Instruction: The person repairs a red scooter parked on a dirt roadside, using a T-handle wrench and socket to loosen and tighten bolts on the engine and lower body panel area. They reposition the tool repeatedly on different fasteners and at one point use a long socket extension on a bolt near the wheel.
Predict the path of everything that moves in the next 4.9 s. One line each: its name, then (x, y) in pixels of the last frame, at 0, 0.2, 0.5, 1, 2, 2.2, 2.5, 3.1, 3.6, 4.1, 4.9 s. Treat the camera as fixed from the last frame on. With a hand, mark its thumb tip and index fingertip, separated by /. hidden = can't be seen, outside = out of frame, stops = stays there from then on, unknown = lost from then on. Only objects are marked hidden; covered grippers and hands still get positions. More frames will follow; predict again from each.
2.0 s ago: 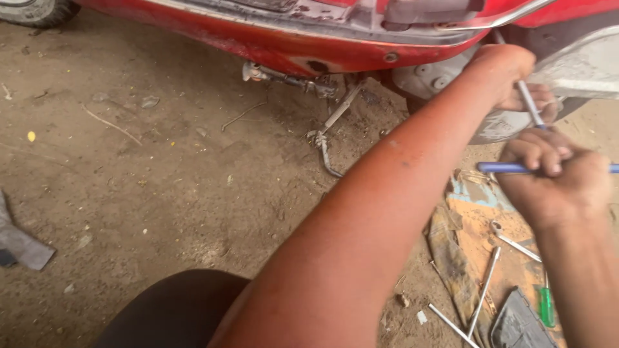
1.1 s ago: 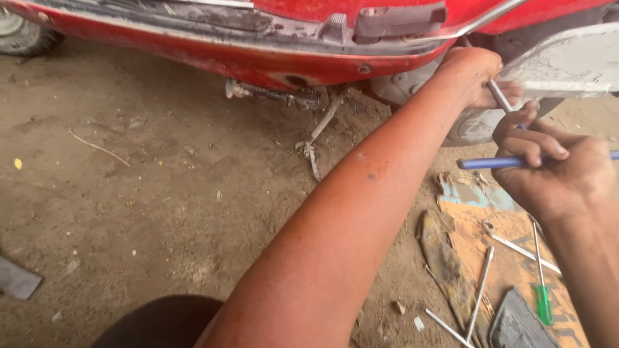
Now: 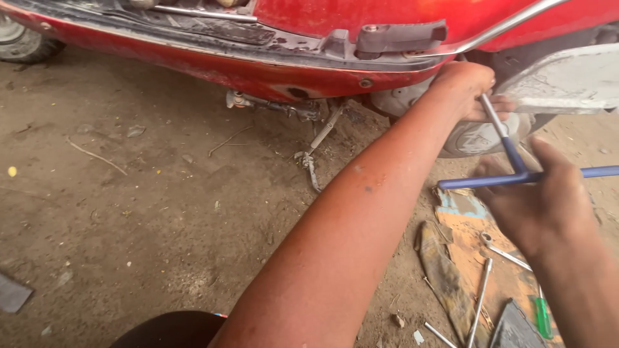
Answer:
blue T-handle socket wrench: (507, 139) (503, 145) (499, 145) (501, 137) (488, 139) (492, 147) (495, 135) (475, 142) (490, 141) (488, 142) (494, 152)
left hand: (491, 81)/(487, 85) (485, 86)/(484, 92) (485, 90)/(482, 92) (482, 82)/(479, 85) (472, 88)/(467, 83) (479, 87)/(474, 88) (483, 80)/(479, 82) (471, 83)/(468, 87) (472, 81)/(466, 83) (473, 84)/(468, 85) (480, 93)/(474, 87)
right hand: (545, 146)/(549, 128) (518, 170)/(568, 146) (475, 204)/(488, 132) (529, 154)/(536, 142) (514, 163)/(548, 151) (511, 160)/(552, 143) (478, 158)/(478, 143) (469, 192)/(460, 145) (522, 163)/(538, 151) (469, 177)/(461, 132) (496, 213)/(540, 154)

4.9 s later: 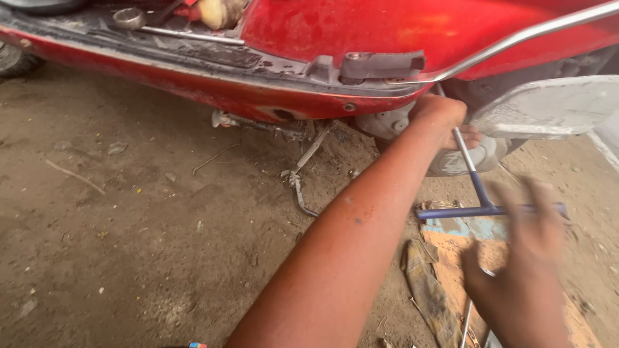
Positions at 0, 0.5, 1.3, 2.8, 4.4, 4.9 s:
blue T-handle socket wrench: (474, 173) (479, 173) (463, 167) (449, 165) (444, 165) (445, 182)
left hand: (457, 117)/(450, 111) (460, 109)/(451, 115) (442, 115)/(439, 115) (438, 116)/(438, 116) (438, 117)/(434, 113) (437, 129)/(439, 129)
right hand: (476, 238)/(512, 180) (476, 174)/(467, 157) (439, 205)/(424, 151) (448, 205)/(429, 170) (426, 196)/(419, 170) (454, 189)/(443, 162)

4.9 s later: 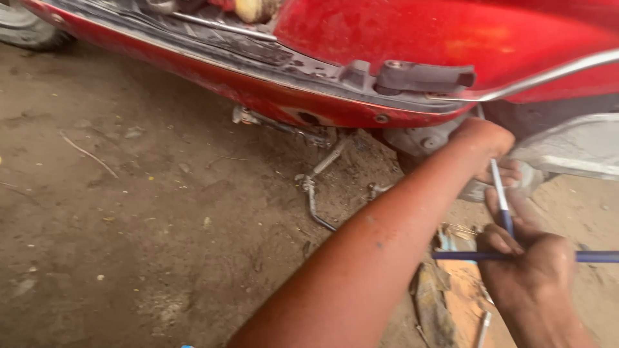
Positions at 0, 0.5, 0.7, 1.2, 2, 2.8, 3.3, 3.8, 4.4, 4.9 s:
blue T-handle socket wrench: (504, 210) (511, 220) (514, 197) (493, 208) (493, 218) (491, 196) (489, 207) (499, 198) (503, 192) (496, 194)
left hand: (501, 152)/(502, 152) (520, 154)/(511, 137) (524, 150)/(513, 145) (516, 131)/(511, 146) (495, 141)/(493, 156) (486, 147)/(487, 157) (506, 145)/(505, 152) (499, 147)/(500, 156) (499, 140)/(499, 151) (499, 143)/(499, 149)
right hand: (519, 220)/(509, 190) (569, 249)/outside (504, 220)/(518, 191) (496, 227)/(511, 199) (531, 225)/(521, 205) (510, 235)/(532, 203) (518, 207)/(518, 186) (507, 226)/(540, 198) (528, 232)/(547, 199) (525, 215)/(541, 194)

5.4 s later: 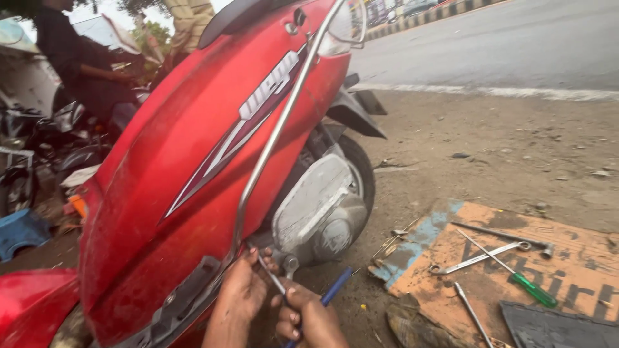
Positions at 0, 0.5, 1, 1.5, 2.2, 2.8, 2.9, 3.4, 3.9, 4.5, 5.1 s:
blue T-handle socket wrench: (286, 295) (279, 290) (273, 281) (278, 293) (280, 299) (287, 307) (288, 308) (268, 311) (269, 310) (297, 285) (277, 294)
left hand: (253, 249)/(258, 250) (253, 253)/(263, 253) (246, 252)/(255, 252) (246, 252)/(252, 253) (247, 252)/(255, 253) (249, 258)/(255, 257) (249, 259)/(256, 260) (250, 269)/(260, 274) (247, 267)/(259, 272) (261, 253)/(268, 253) (249, 244)/(250, 246)
right hand: (293, 292)/(280, 281) (287, 321)/(278, 288) (282, 307)/(274, 280) (294, 327)/(277, 284) (280, 300)/(271, 288) (297, 304)/(284, 291) (298, 305)/(286, 292) (282, 324)/(278, 309) (284, 340)/(287, 326) (313, 324)/(312, 301) (289, 289)/(281, 282)

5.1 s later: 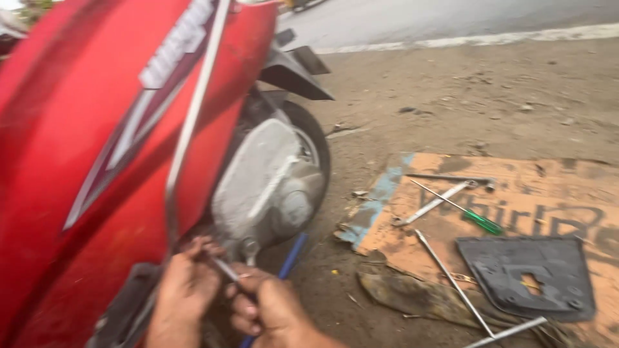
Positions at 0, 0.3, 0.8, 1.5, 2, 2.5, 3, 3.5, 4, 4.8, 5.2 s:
blue T-handle socket wrench: (239, 282) (230, 287) (221, 291) (204, 291) (241, 286) (224, 287) (235, 293) (220, 296) (202, 252) (216, 288) (194, 291)
left hand: (201, 239)/(202, 240) (195, 247)/(201, 249) (188, 254)/(202, 255) (189, 258)/(198, 258) (200, 253)/(208, 252) (190, 253)/(200, 253) (189, 258)/(198, 258) (186, 255)/(196, 256) (191, 254)/(200, 250) (188, 254)/(196, 255) (189, 254)/(195, 256)
right hand: (247, 275)/(237, 271) (248, 293)/(242, 275) (234, 326)/(241, 312) (202, 326)/(212, 313) (265, 321)/(249, 285) (234, 322)/(228, 278) (251, 292)/(238, 286) (228, 331)/(233, 319) (231, 290)/(229, 275) (231, 319)/(231, 307) (184, 325)/(194, 315)

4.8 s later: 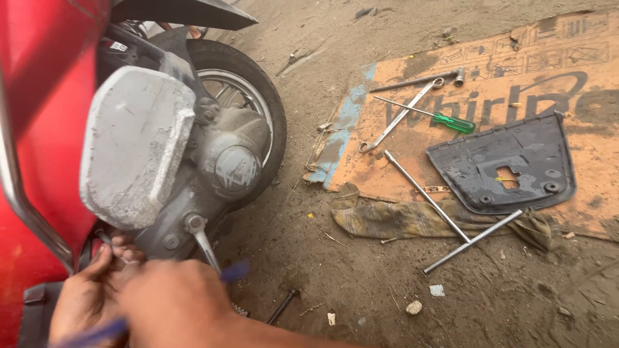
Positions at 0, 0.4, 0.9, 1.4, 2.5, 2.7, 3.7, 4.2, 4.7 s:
blue T-handle socket wrench: (135, 277) (131, 279) (150, 268) (128, 254) (116, 279) (114, 293) (101, 285) (109, 272) (104, 266)
left hand: (107, 245)/(116, 244) (111, 244)/(118, 244) (114, 238)/(126, 237) (118, 220)/(129, 220) (96, 230)/(96, 230) (89, 248)/(89, 242) (72, 247)/(71, 240) (64, 249)/(65, 239) (73, 235)/(72, 225)
right hand: (134, 316)/(140, 300) (132, 314)/(142, 301) (160, 305)/(148, 279) (111, 284)/(112, 249) outside outside outside/(114, 341) (102, 308)/(147, 309) (75, 346)/(135, 313)

